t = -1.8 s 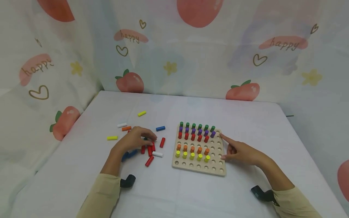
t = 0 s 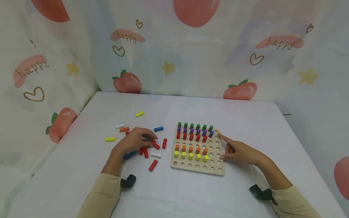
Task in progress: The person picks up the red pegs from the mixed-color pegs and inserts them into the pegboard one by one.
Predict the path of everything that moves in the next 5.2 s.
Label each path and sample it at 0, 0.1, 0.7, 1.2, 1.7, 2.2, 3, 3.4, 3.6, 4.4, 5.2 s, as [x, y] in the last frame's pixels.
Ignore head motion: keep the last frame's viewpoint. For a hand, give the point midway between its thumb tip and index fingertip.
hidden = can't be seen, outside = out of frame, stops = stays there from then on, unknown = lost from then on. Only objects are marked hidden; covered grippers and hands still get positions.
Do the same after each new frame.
red peg: [156, 145] [155, 144] [156, 142] [156, 141] [156, 141] [159, 135] [168, 132] [172, 131] [175, 131] [184, 131] [197, 132]
left hand: [161, 142] [161, 141] [163, 139] [164, 141] [165, 141] [166, 136] [175, 133] [180, 132] [182, 132] [192, 132] [204, 133]

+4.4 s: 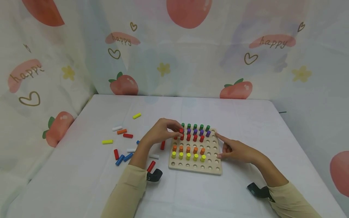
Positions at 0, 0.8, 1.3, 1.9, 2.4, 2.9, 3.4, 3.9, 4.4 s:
red peg: [181, 131] [194, 132] [201, 133] [207, 136] stops
left hand: [188, 132] [201, 133] [208, 134] [214, 138] stops

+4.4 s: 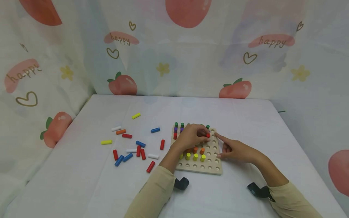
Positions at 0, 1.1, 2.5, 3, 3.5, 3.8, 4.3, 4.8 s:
left hand: [215, 137] [216, 138] [215, 138] [215, 138] [215, 138] [213, 139] [198, 136] [184, 133]

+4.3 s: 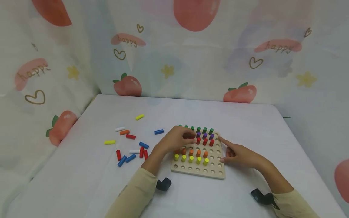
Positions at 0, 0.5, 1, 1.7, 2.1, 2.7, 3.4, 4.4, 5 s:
red peg: [131, 137] [131, 137] [131, 137] [131, 137] [129, 140] [129, 139] [130, 136] [131, 136] [136, 132]
left hand: [202, 139] [187, 136] [173, 138] [144, 135] [135, 136] [134, 136] [138, 134] [138, 137] [144, 133]

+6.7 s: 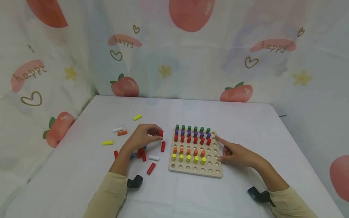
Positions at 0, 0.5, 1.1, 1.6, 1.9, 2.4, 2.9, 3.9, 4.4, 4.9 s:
red peg: [161, 134] [168, 137] [174, 141] [175, 141] stops
left hand: [169, 135] [176, 138] [181, 142] [182, 143] [183, 143] [183, 143] [179, 143] [164, 145] stops

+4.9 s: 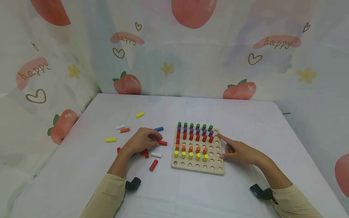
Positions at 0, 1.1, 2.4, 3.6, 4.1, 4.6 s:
red peg: [162, 143] [165, 141] [166, 139] [175, 133] [179, 133] [184, 135]
left hand: [167, 142] [173, 139] [174, 139] [182, 133] [186, 134] [191, 135]

